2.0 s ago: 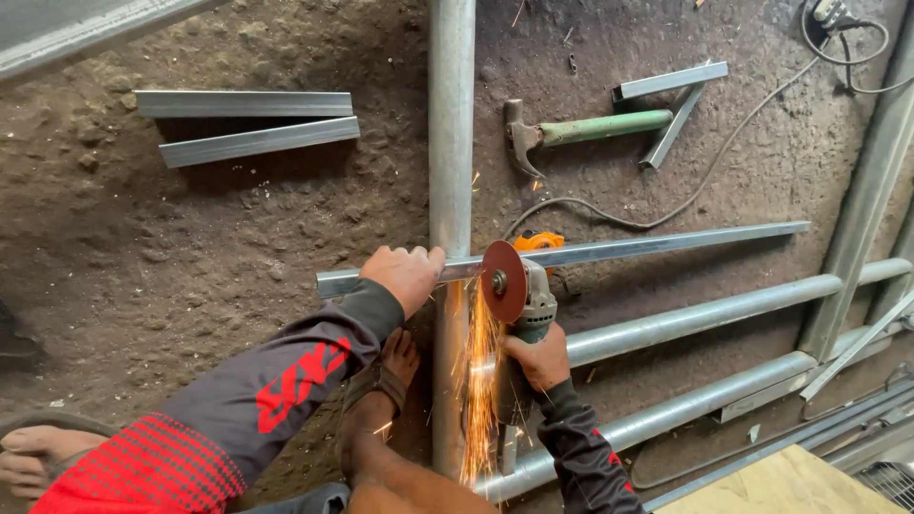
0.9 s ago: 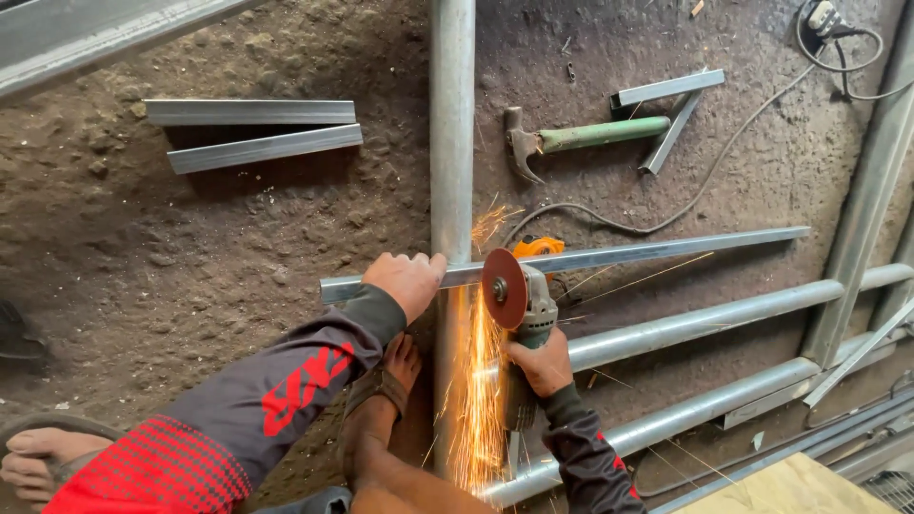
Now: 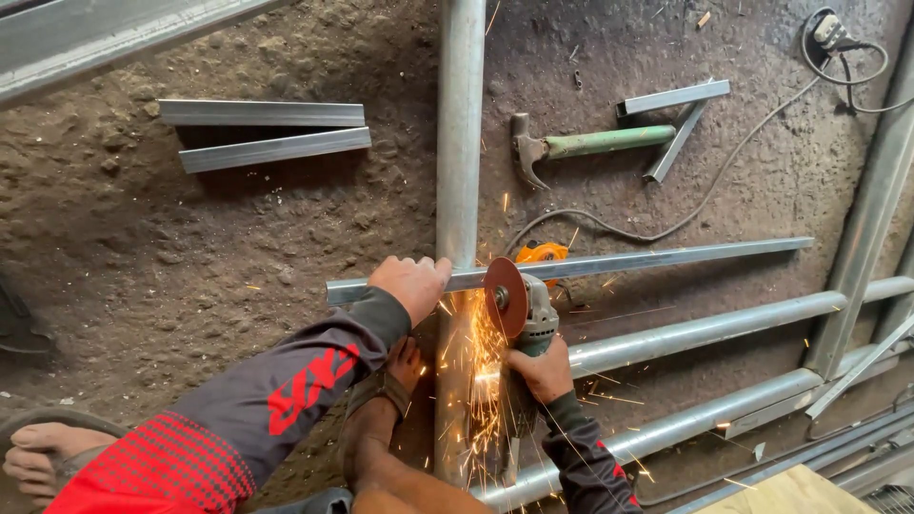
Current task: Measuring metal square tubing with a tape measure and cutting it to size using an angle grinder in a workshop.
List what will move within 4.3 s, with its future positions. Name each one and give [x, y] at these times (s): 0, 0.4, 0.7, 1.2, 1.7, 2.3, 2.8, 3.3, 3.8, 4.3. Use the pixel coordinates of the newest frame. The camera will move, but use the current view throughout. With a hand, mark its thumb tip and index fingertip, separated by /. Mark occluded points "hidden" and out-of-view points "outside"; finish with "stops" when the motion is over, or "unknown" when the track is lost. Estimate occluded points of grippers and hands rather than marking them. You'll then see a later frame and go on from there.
long square metal tube: [588, 266] [589, 264] [588, 269] [588, 272] [587, 273] [588, 272] [582, 265] [570, 271] stops

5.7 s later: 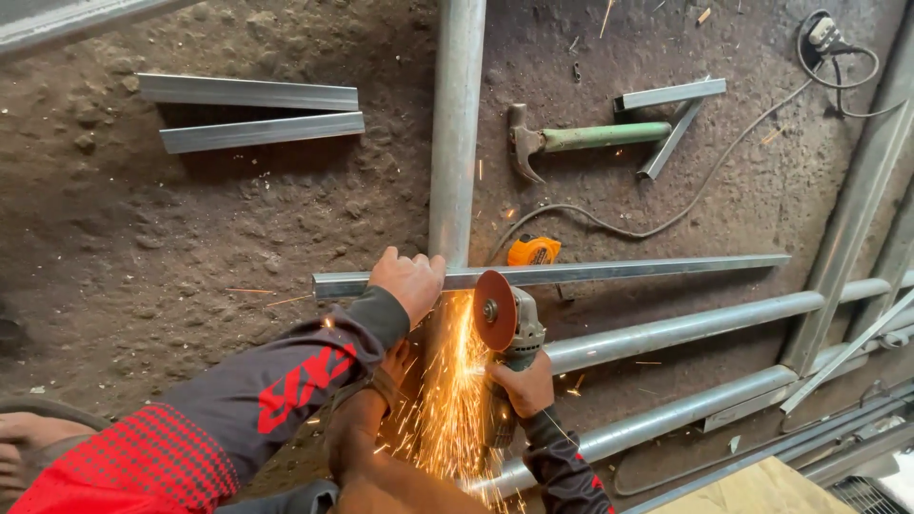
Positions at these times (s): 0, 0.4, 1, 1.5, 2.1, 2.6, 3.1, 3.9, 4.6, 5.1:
angle grinder with red disc: [511, 337] [510, 338] [509, 337] [505, 338] [536, 353] [590, 386] [556, 437] [567, 425] hidden hidden
long square metal tube: [563, 273] [563, 275] [563, 274] [593, 272] [648, 269] [648, 269] [668, 269] [540, 236] [540, 212] [540, 197]
short square metal tube piece: hidden hidden hidden [385, 287] [281, 164] stops
orange tape measure: [533, 253] [533, 253] [533, 253] [533, 253] [533, 253] [533, 253] [533, 253] [533, 253] [533, 253] [532, 272]
left hand: [427, 276]/[426, 273] [426, 277]/[423, 273] [423, 279]/[421, 273] [421, 279]/[419, 275] [391, 242]/[402, 214] [508, 413]/[486, 376] [528, 269]/[524, 268] [310, 255]/[298, 244] unknown
right hand: [487, 364]/[501, 354] [492, 369]/[500, 354] [491, 366]/[501, 355] [482, 361]/[496, 349] [529, 376]/[525, 358] [585, 386]/[574, 371] [569, 443]/[549, 411] [575, 429]/[571, 418] [507, 296]/[567, 299] [518, 283]/[546, 272]

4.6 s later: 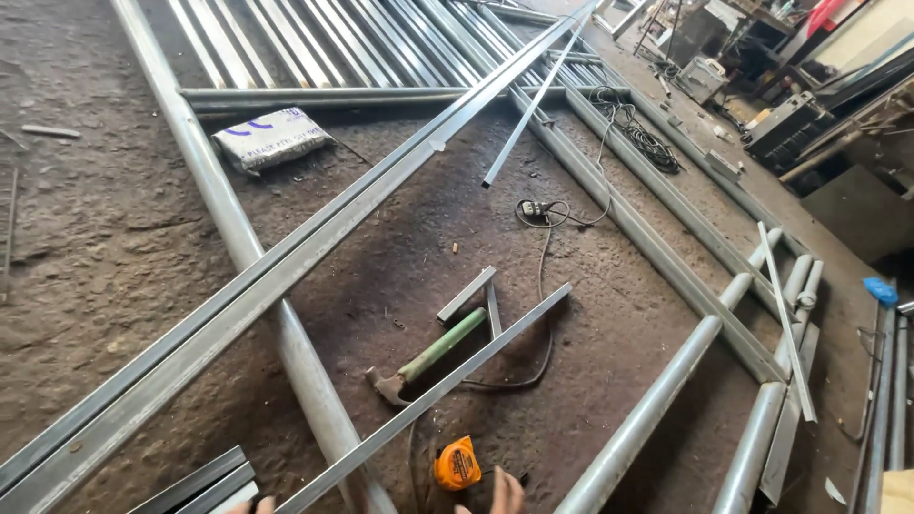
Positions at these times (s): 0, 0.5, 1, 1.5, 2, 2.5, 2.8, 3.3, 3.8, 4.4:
long square metal tube: [430, 418] [425, 408] [398, 425] stops
orange tape measure: [457, 464] [457, 467] outside [385, 481] [431, 442] [401, 441] stops
small white chalk piece: outside outside outside outside outside outside outside [310, 493] [301, 492] [300, 492]
right hand: [450, 503]/[497, 467] [443, 482]/[463, 457] outside/[330, 487] [367, 509]/[361, 484] [396, 431]/[414, 416] [389, 460]/[396, 422] outside [303, 495]/[298, 475] [289, 490]/[295, 492] [286, 491]/[290, 492]

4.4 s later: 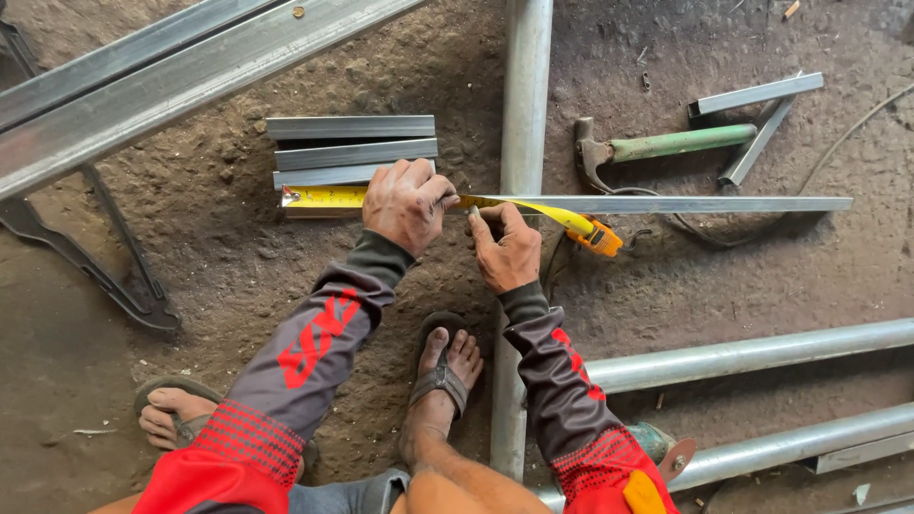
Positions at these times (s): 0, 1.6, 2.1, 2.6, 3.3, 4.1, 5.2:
angle grinder with red disc: [654, 447] [654, 447] [654, 447] [695, 453] [753, 421] [723, 338] [602, 303]
long square metal tube: [568, 204] [568, 204] [591, 210] [621, 218] [692, 230] [692, 230] [677, 230]
orange tape measure: [597, 237] [561, 295] hidden hidden hidden [336, 294] [336, 294]
small white chalk piece: [476, 211] hidden [451, 287] stops
right hand: [475, 213]/[478, 216] [556, 312]/[571, 287] [519, 337]/[516, 329] [588, 439]/[608, 446] [651, 410]/[643, 393] [667, 341]/[653, 298] [579, 325]/[582, 299]

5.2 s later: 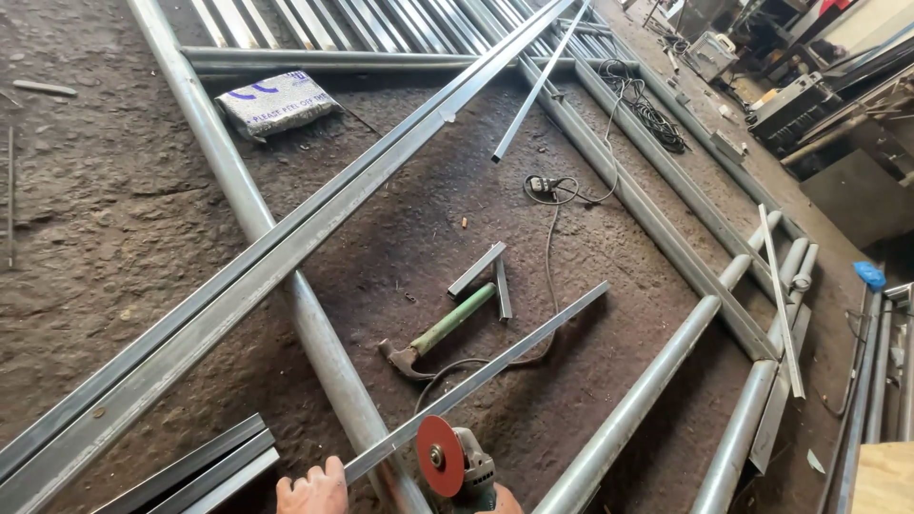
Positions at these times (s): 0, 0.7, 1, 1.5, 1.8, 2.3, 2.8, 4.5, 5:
angle grinder with red disc: [460, 468] [460, 491] [454, 488] [439, 486] [439, 480] [438, 483] [431, 477] hidden [443, 479]
long square metal tube: [474, 381] [437, 402] [424, 408] [421, 411] [423, 409] [420, 414] [417, 419] [346, 484] [433, 412]
left hand: [329, 480]/[328, 484] [327, 480]/[326, 480] [321, 477]/[322, 480] [322, 484]/[322, 482] [325, 484]/[323, 482] [325, 487]/[325, 484] [323, 487]/[325, 482] [317, 503]/[308, 507] [340, 486]/[333, 487]
right hand: [478, 504]/[467, 479] outside/[465, 503] outside/[463, 499] outside/[451, 498] outside/[453, 495] outside/[452, 499] outside/[451, 494] unknown

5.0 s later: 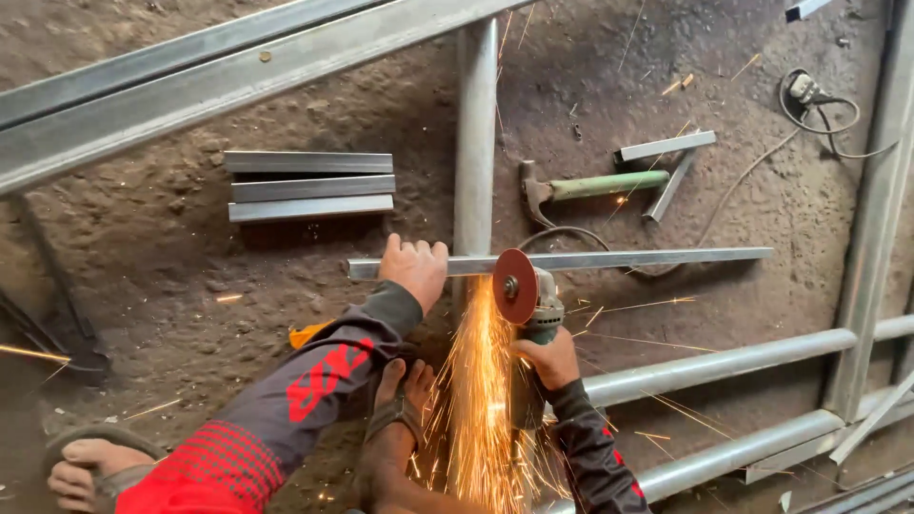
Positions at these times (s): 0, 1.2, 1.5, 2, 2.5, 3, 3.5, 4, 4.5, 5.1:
right hand: [509, 346]/[524, 335] [503, 333]/[520, 323] [512, 339]/[528, 326] [498, 348]/[517, 335] [496, 343]/[516, 331] [497, 329]/[516, 320] stops

